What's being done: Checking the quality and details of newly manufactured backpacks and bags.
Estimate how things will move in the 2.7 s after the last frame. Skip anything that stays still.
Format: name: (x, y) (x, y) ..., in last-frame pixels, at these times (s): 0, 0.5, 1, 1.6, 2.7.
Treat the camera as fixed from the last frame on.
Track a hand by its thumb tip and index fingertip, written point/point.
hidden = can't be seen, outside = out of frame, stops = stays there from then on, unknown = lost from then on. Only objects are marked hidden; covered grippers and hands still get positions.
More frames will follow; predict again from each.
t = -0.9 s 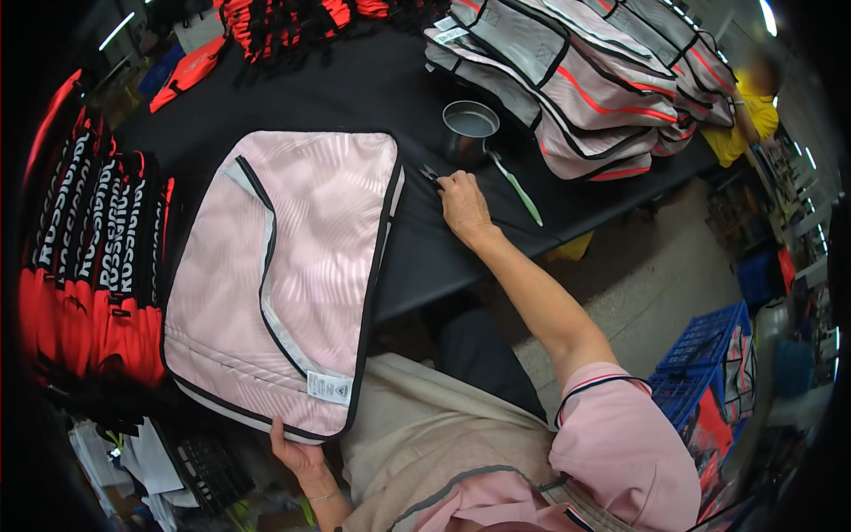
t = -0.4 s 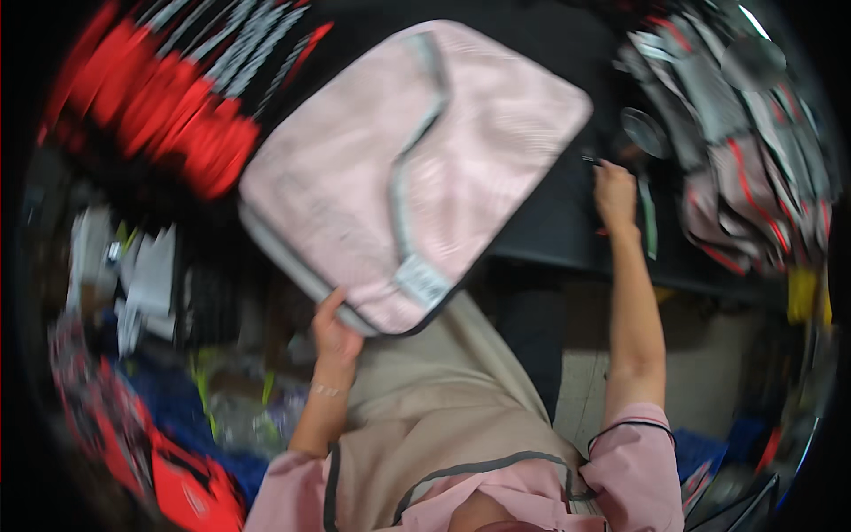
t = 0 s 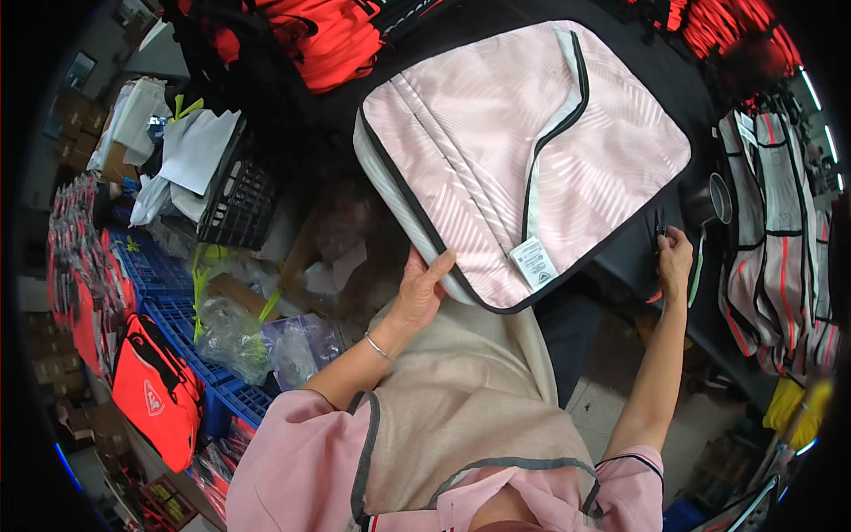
pink inside-out bag with black trim: (519, 160) (509, 169) (507, 136) (534, 139) (533, 129)
black thread snips: (660, 231) (617, 224) (509, 211) (479, 223) (498, 236)
left hand: (447, 249)/(442, 226) (450, 259)/(460, 244) (447, 227)/(469, 215) (478, 259)/(490, 243) (494, 237)/(491, 247)
right hand: (662, 237)/(666, 230) (516, 310)/(547, 256) (504, 238)/(514, 218) (481, 248)/(499, 232) (517, 245)/(529, 241)

